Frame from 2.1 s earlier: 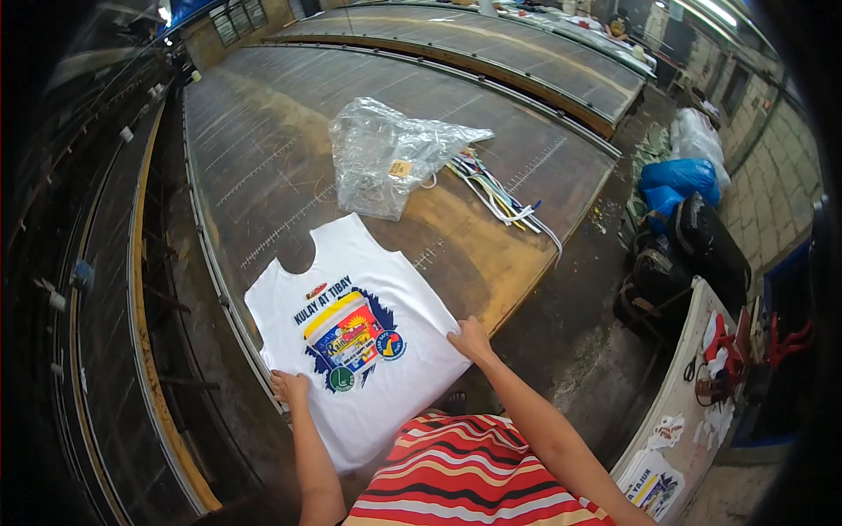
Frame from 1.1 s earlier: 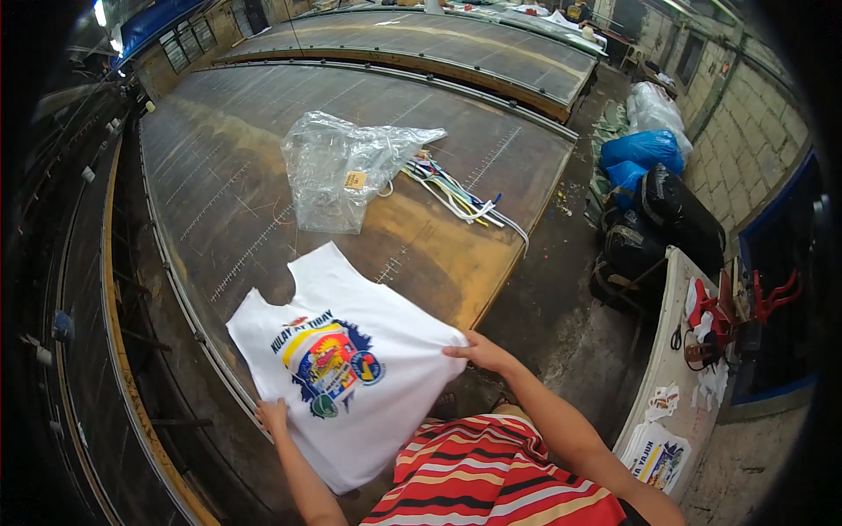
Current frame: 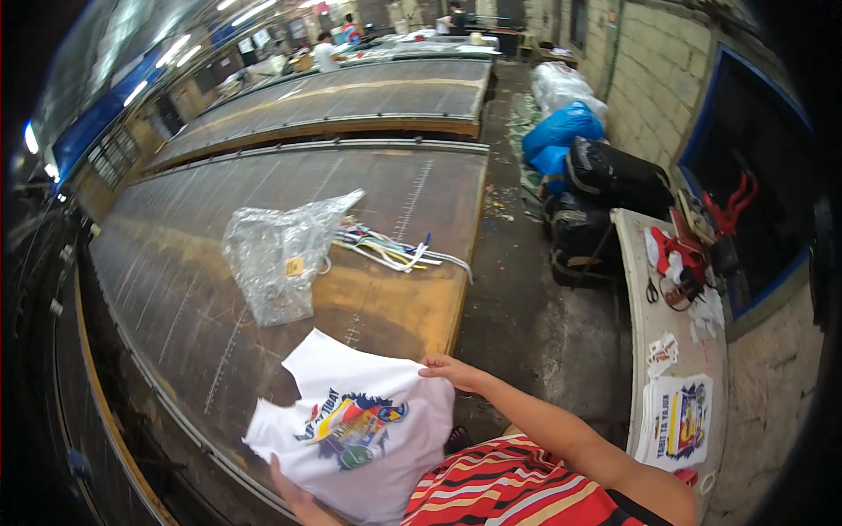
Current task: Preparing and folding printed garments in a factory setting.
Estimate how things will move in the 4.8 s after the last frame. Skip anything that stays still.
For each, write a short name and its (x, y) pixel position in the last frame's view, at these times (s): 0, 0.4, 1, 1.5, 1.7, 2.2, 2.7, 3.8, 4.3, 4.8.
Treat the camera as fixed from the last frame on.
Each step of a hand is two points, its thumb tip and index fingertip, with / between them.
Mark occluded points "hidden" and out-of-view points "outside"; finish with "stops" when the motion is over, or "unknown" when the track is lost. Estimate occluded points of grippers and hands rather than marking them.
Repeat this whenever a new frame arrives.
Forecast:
white printed tank top: (355, 427) (488, 378) (655, 371) (678, 437) (672, 463) outside hidden hidden hidden hidden
left hand: (271, 458)/(287, 445) (287, 364)/(310, 352) (545, 272)/(545, 271) (659, 302)/(663, 270) (677, 322)/(684, 288) (731, 463)/(750, 429) unknown
right hand: (422, 371)/(422, 375) (592, 367)/(561, 362) (678, 442)/(685, 433) outside outside unknown

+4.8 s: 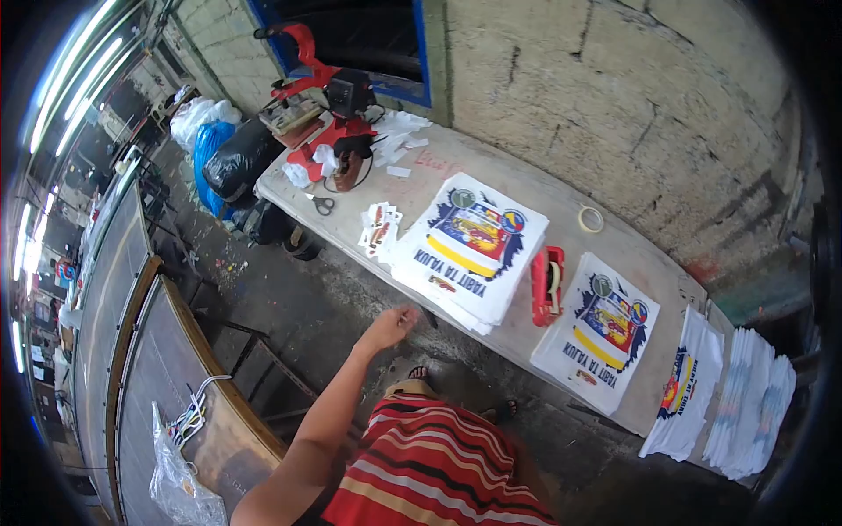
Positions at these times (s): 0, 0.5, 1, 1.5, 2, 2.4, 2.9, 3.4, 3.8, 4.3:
small logo label: hidden (379, 218) (364, 208) (435, 258) (454, 259) (455, 277) stops
left hand: (413, 319)/(413, 316) (379, 227)/(371, 225) (361, 220)/(360, 221) (424, 260)/(429, 257) (440, 256)/(444, 256) (441, 275)/(445, 274) (441, 273)/(444, 260) (440, 275)/(440, 266) stops
right hand: (493, 430)/(491, 430) (483, 419)/(482, 415) (495, 351)/(495, 347) (472, 299)/(478, 284) (479, 279)/(489, 263) (464, 285)/(474, 282) stops

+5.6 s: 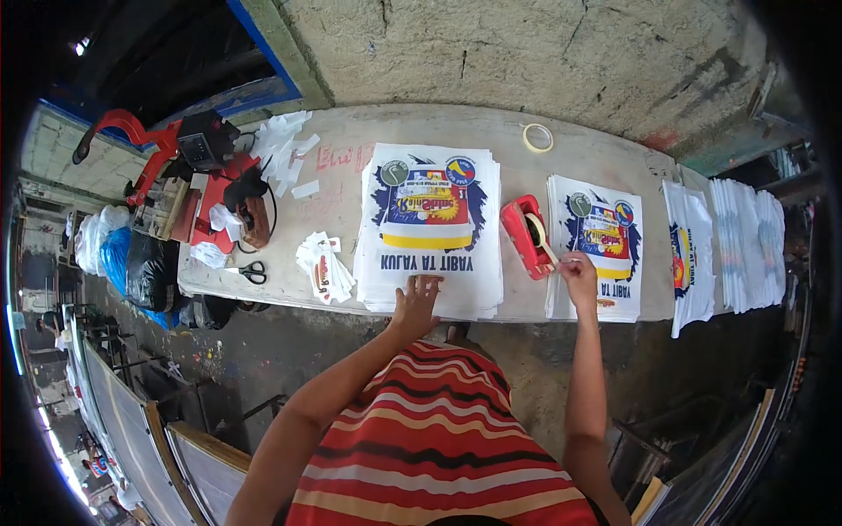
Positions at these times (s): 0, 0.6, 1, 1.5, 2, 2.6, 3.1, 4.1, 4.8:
strip of masking tape: (556, 259) (562, 271) (452, 270) hidden hidden (555, 253) (555, 264) (421, 276) hidden
left hand: (436, 320)/(435, 281) (435, 319)/(435, 281) (440, 320)/(441, 280) (437, 316)/(443, 279) (437, 316)/(445, 281) (440, 321)/(447, 279) (433, 320)/(444, 279) (457, 315)/(451, 278) (467, 305)/(461, 274)
right hand: (558, 266)/(563, 260) (558, 291)/(564, 284) (459, 283)/(463, 271) (454, 277)/(448, 264) (495, 256)/(502, 249) (556, 253)/(556, 251) (556, 272)/(567, 262) (430, 276)/(429, 271) (415, 274)/(414, 260)

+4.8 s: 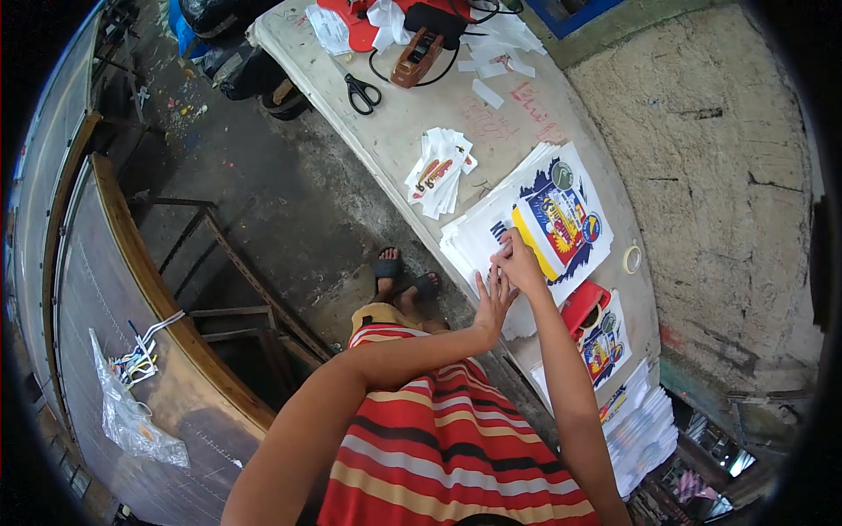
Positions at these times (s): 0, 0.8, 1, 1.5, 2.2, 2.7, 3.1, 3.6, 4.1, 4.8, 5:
printed transfer sheet: (543, 230) (537, 239) (526, 248) (567, 293) (578, 342) (590, 357) stops
small logo label: hidden hidden (483, 309) (542, 368) (549, 382) (561, 396) stops
small logo label: hidden hidden hidden hidden hidden hidden (429, 165) (442, 165) (515, 265) (506, 265) (503, 264)
left hand: (498, 313)/(517, 288) (491, 321)/(506, 293) (484, 338)/(492, 308) (464, 328)/(459, 312) (502, 376)/(501, 359) (476, 291)/(469, 286) (428, 178)/(416, 170) (443, 175)/(441, 171) (511, 262)/(510, 254) (493, 253)/(496, 243) (494, 256)/(497, 244)
right hand: (495, 255)/(505, 245) (541, 276)/(552, 277) (534, 307)/(552, 308) (589, 357)/(587, 355) (575, 388)/(574, 387) (564, 408)/(568, 407) (522, 361)/(522, 358) (525, 311)/(535, 301) (518, 278)/(521, 277) (508, 273)/(514, 284) (508, 276)/(515, 284)

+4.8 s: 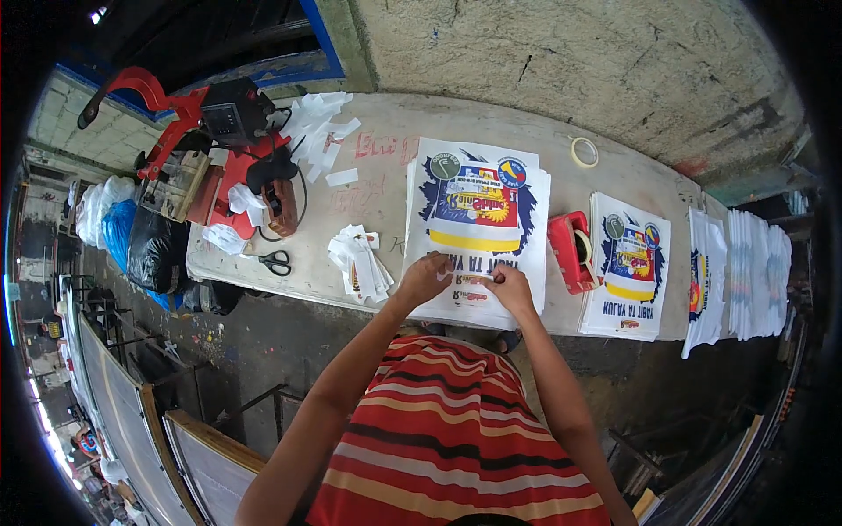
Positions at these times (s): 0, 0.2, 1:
left hand: (452, 279)/(447, 271) (454, 281)/(448, 271) (470, 290)/(477, 280)

